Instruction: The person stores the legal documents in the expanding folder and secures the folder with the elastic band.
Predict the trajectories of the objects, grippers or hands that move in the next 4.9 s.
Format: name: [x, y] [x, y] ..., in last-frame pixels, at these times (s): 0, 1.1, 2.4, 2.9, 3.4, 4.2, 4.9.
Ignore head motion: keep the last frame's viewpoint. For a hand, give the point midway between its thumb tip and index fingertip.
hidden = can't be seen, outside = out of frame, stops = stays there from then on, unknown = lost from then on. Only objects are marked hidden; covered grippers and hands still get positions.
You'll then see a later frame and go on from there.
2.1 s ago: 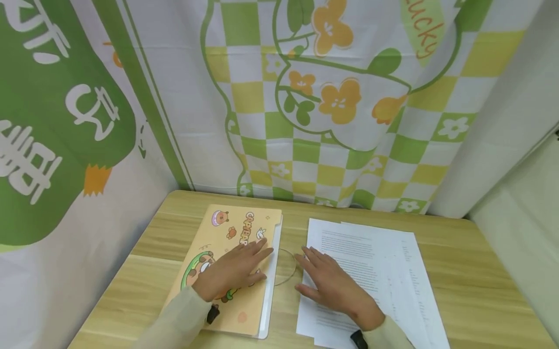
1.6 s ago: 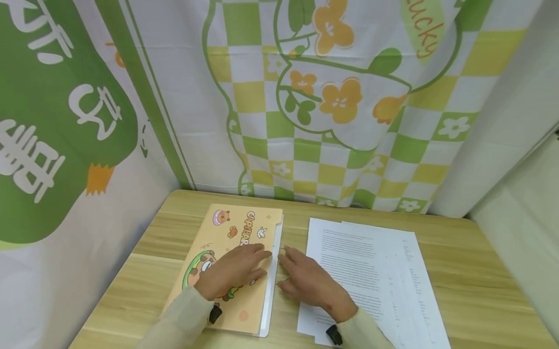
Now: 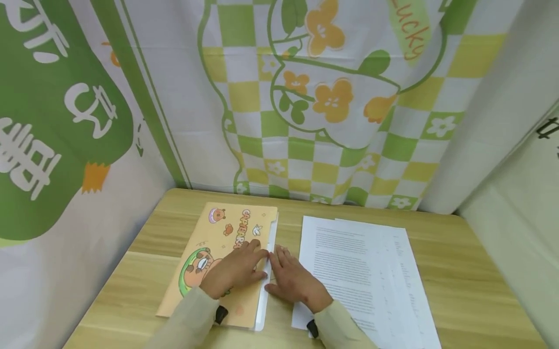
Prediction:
left hand: [273, 263] [272, 256] [263, 260] [253, 253] [249, 249] [241, 239] [235, 235]
right hand: [272, 267] [271, 267] [272, 268] [271, 268] [272, 266] [281, 263] [353, 271]

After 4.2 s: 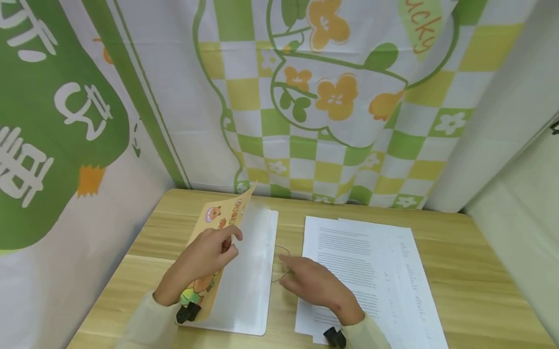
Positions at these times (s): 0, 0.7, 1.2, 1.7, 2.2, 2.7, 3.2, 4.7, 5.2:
bunch of printed white sheets: [348, 279] [348, 279] [348, 279] [348, 279] [350, 280] [349, 281] [353, 279] [329, 276] [318, 277]
left hand: [242, 243] [236, 239] [231, 235] [225, 233] stops
right hand: [284, 267] [358, 274] [372, 277] [375, 277] [376, 278] [382, 279] [384, 273] [364, 266] [352, 263]

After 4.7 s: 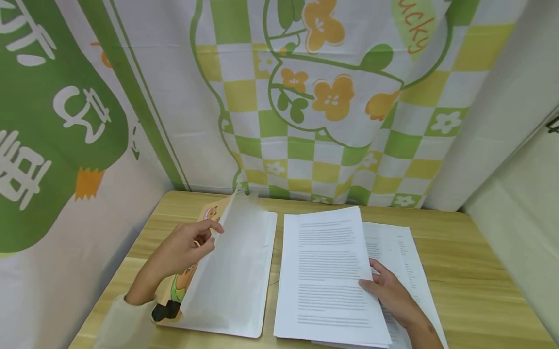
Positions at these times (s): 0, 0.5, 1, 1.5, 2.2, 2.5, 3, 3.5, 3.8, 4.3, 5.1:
bunch of printed white sheets: [328, 276] [317, 277] [312, 277] [310, 274] [310, 267] [307, 266] [299, 259] [291, 258] [286, 259] [279, 264] [271, 267]
right hand: [363, 266] [351, 263] [344, 262] [340, 257] [339, 248] [336, 247] [329, 244] [324, 246] [321, 248] [310, 253] [308, 258]

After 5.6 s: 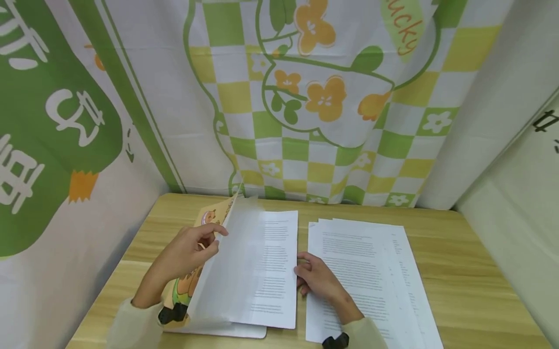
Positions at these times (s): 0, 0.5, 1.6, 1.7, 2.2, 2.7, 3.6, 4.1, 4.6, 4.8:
bunch of printed white sheets: [260, 267] [250, 266] [239, 267] [238, 267] [235, 268] stops
right hand: [298, 261] [288, 258] [274, 259] [274, 260] [272, 262] [269, 263] [266, 269] [266, 269] [274, 264] [281, 262]

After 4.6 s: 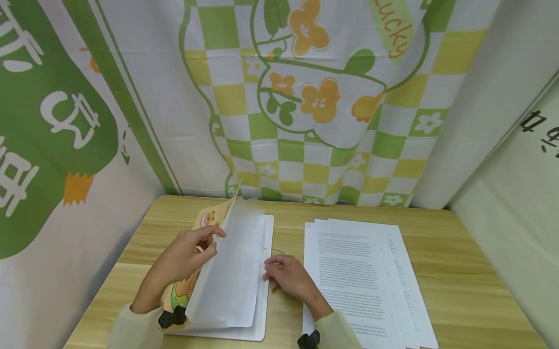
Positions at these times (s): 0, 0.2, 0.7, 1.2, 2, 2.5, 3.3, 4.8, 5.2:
right hand: [270, 264] [277, 263] [311, 261] [358, 267] [368, 277] [373, 277] [380, 272] stops

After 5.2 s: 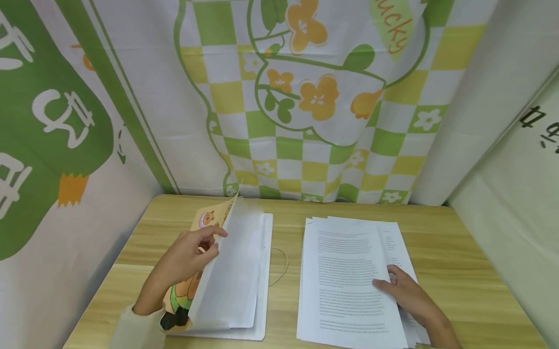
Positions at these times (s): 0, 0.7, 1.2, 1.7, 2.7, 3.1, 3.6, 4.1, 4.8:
bunch of printed white sheets: [348, 279] [346, 276] [333, 272] [315, 266] [297, 265] [295, 267] [294, 260] [292, 259] [286, 258]
right hand: [377, 272] [379, 264] [366, 259] [350, 253] [328, 250] [325, 249] [324, 243] [322, 244] [316, 242]

